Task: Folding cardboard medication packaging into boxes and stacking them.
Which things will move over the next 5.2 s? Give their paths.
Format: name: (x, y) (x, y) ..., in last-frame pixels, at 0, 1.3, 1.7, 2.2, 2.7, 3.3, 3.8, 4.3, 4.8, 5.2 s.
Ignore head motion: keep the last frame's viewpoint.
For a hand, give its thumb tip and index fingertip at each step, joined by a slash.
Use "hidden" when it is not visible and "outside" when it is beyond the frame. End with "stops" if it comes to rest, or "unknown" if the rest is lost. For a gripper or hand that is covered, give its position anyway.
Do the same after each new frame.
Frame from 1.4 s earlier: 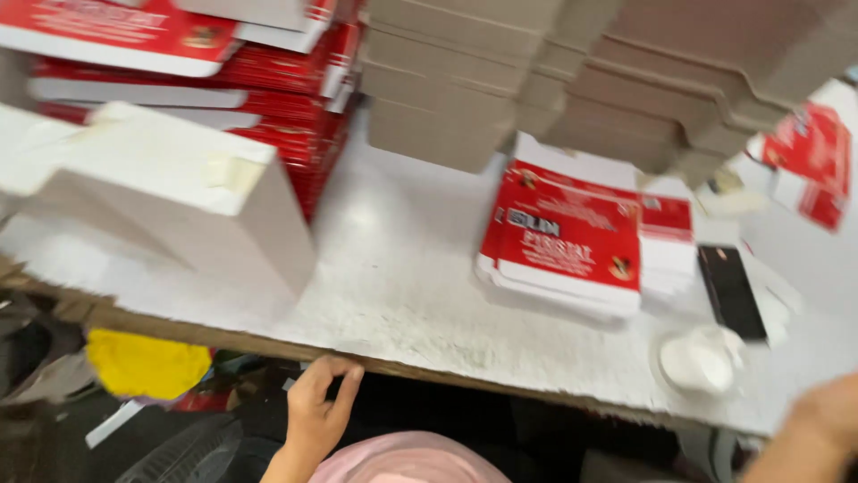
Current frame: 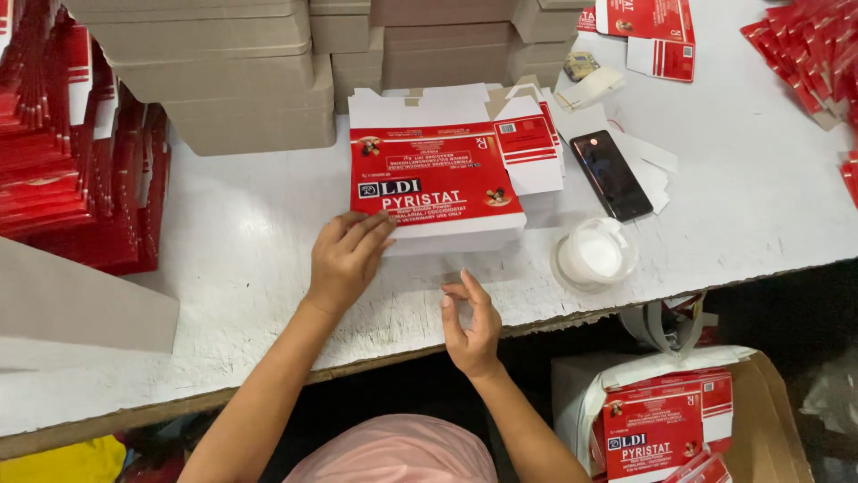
red and white Pyristat carton: (436, 172) (327, 378) (330, 379) (372, 390) (309, 357) (283, 360) (279, 373) (363, 348) (433, 339) (409, 362)
left hand: (390, 239)/(388, 220) (193, 339)/(247, 315) (254, 307)/(233, 267) (275, 330)/(283, 311) (169, 320)/(174, 310) (190, 388)/(203, 372) (255, 447)/(277, 425) outside/(356, 463) (268, 336)/(260, 276) (285, 348)/(301, 317)
right hand: (446, 299)/(466, 270) (469, 294)/(503, 243) (451, 331)/(477, 240) (476, 300)/(467, 249) (454, 303)/(504, 241) (397, 309)/(457, 250) (384, 322)/(438, 262) (450, 321)/(471, 252) (533, 305)/(511, 269) (479, 314)/(489, 252)

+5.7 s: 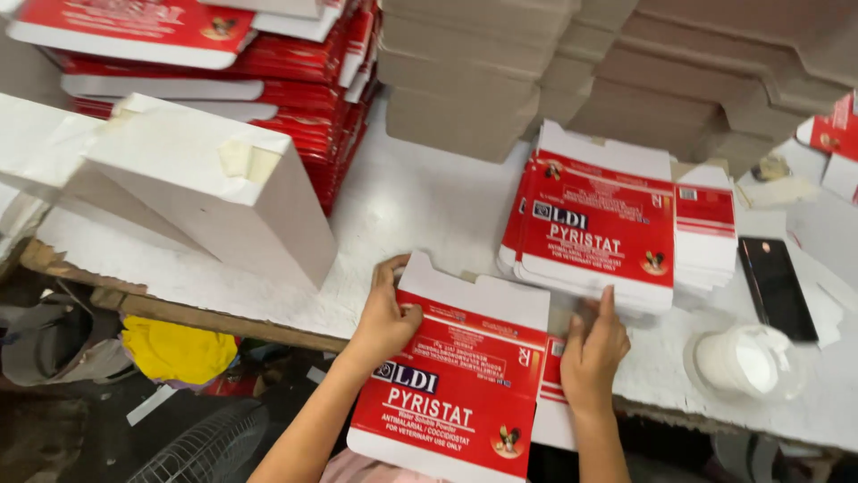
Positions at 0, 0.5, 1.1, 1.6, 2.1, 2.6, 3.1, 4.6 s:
red and white Pyristat carton: (456, 376) (484, 361) (478, 370) (483, 370) (487, 370) (486, 369) (489, 365) (463, 369)
left hand: (417, 306)/(412, 260) (450, 344)/(415, 282) (451, 351)/(421, 286) (452, 347)/(419, 287) (452, 349)/(422, 289) (451, 350)/(422, 290) (456, 352)/(421, 289) (450, 345)/(413, 283)
right hand: (578, 319)/(609, 288) (583, 343)/(641, 297) (556, 281)/(586, 200) (609, 282)/(673, 227) (701, 341)/(734, 326) (717, 351)/(741, 334) (615, 332)/(606, 307) (481, 306)/(467, 281)

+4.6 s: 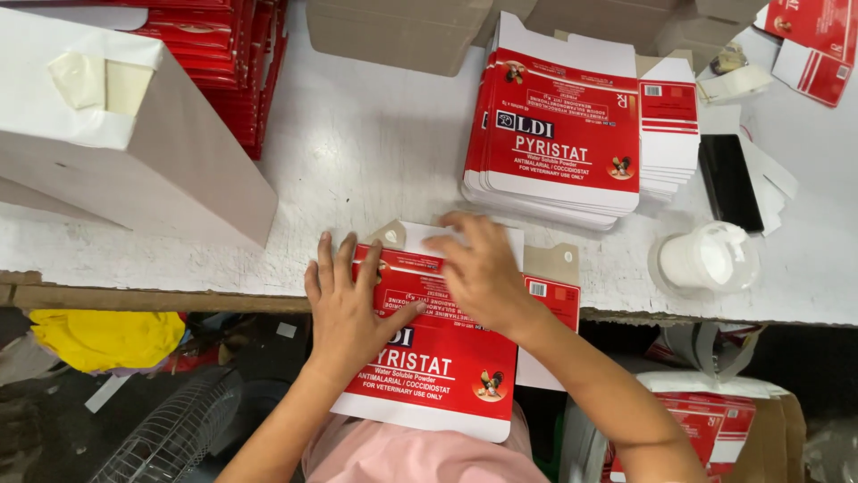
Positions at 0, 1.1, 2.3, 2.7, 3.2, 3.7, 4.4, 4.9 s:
red and white Pyristat carton: (436, 335) (443, 336) (475, 346) (447, 326) (436, 329) (429, 418) stops
red and white Pyristat carton: (566, 123) (566, 123) (566, 123) (566, 123) (567, 137) (442, 319) (430, 356) (448, 333)
left hand: (421, 307)/(373, 244) (377, 246)/(376, 237) (459, 306)/(419, 228) (432, 281)/(387, 210) (440, 299)/(455, 271) (371, 249)/(384, 267) (346, 252)/(366, 246) (387, 266)/(377, 222)
right hand: (450, 262)/(433, 237) (513, 245)/(520, 204) (597, 276)/(601, 241) (549, 265)/(583, 227) (547, 218)/(571, 153) (524, 398)/(521, 333) (590, 282)/(613, 245) (589, 291)/(609, 240)

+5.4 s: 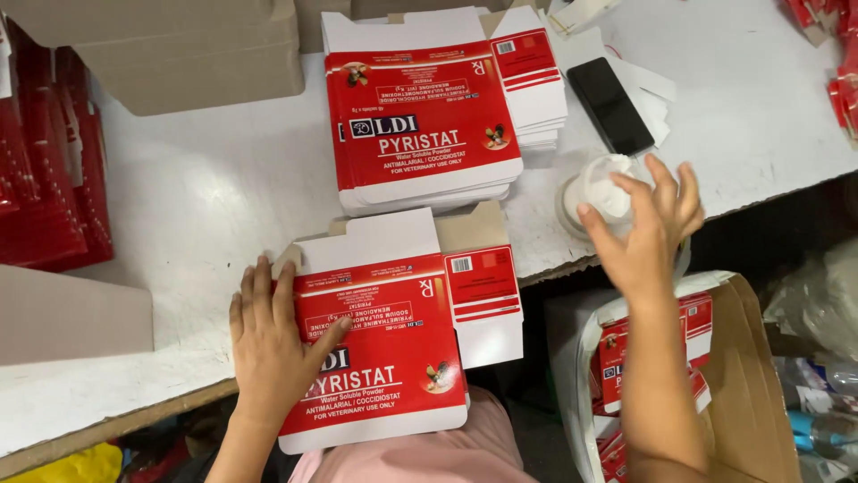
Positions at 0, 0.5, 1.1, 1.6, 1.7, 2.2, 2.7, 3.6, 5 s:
red and white Pyristat carton: (382, 335) (384, 331) (373, 339) (371, 342) (367, 335) (358, 349) (391, 375) (353, 371) (352, 363)
left hand: (348, 321)/(285, 264) (348, 323)/(289, 268) (352, 324)/(288, 275) (347, 316)/(270, 270) (346, 317)/(269, 269) (323, 314)/(272, 284) (291, 305)/(295, 276) (265, 315)/(265, 275) (273, 291)/(215, 229)
right hand: (575, 214)/(612, 183) (586, 222)/(609, 197) (476, 254)/(489, 216) (357, 286)/(344, 241) (328, 289)/(303, 249) (423, 268)/(440, 208) (480, 245)/(509, 188) (449, 250)/(479, 197) (450, 271)/(466, 224)

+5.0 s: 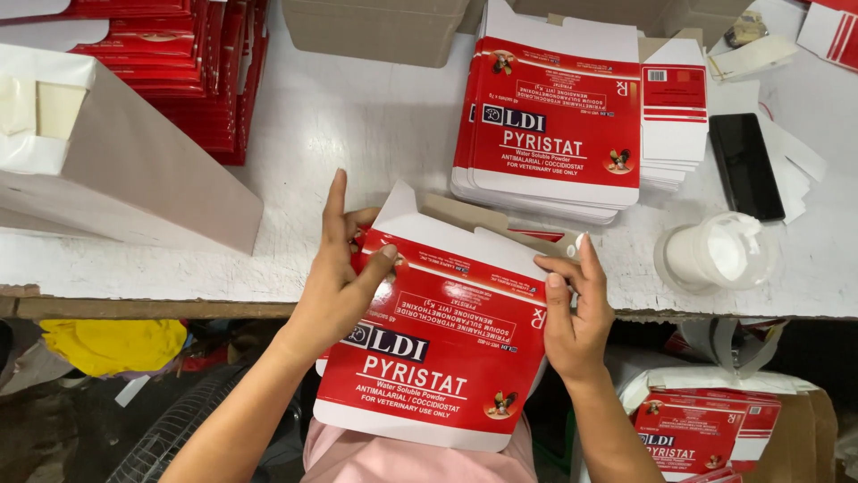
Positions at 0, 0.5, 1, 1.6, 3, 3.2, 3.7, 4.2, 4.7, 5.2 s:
red and white Pyristat carton: (442, 335) (467, 348) (485, 353) (468, 355) (446, 322) (447, 328) (465, 342) (454, 334) (449, 328) (448, 322)
left hand: (391, 249)/(355, 182) (419, 260)/(408, 240) (438, 278)/(414, 241) (424, 277)/(426, 244) (449, 271)/(405, 211) (427, 276)/(423, 243) (450, 302)/(421, 243) (449, 275)/(421, 235) (443, 257)/(411, 236) (460, 280)/(437, 222)
right hand: (551, 279)/(581, 237) (551, 279)/(582, 228) (456, 268)/(457, 204) (438, 270)/(427, 209) (581, 285)/(647, 242) (585, 299)/(637, 243) (619, 281)/(615, 237) (578, 267)/(591, 232) (566, 257)/(596, 218) (561, 270)/(610, 226)

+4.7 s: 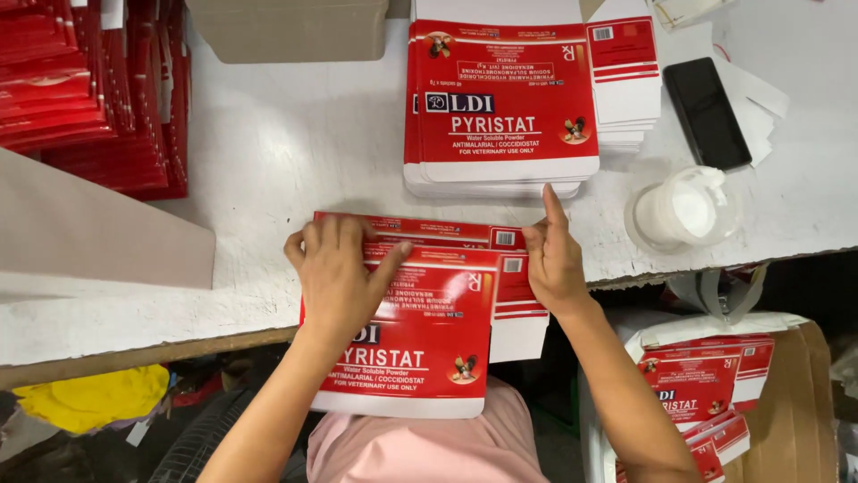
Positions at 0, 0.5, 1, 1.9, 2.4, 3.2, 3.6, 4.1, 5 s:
red and white Pyristat carton: (413, 325) (412, 318) (406, 314) (401, 307) (407, 315) (391, 333) stops
red and white Pyristat carton: (512, 91) (512, 91) (512, 91) (512, 91) (516, 95) (451, 210) (400, 326) (450, 353) (413, 320)
left hand: (403, 249)/(368, 230) (425, 270)/(393, 213) (444, 291)/(427, 222) (333, 265)/(317, 223) (414, 271)/(411, 229) (324, 252)/(367, 218) (299, 246)/(327, 249) (352, 251)/(365, 254) (393, 301)/(332, 246)
right hand: (532, 231)/(558, 188) (528, 245)/(571, 195) (536, 240)/(574, 200) (520, 249)/(549, 202) (526, 200)/(553, 144) (513, 306)/(504, 271) (563, 246)/(622, 182) (560, 258)/(571, 204) (534, 261)/(544, 222)

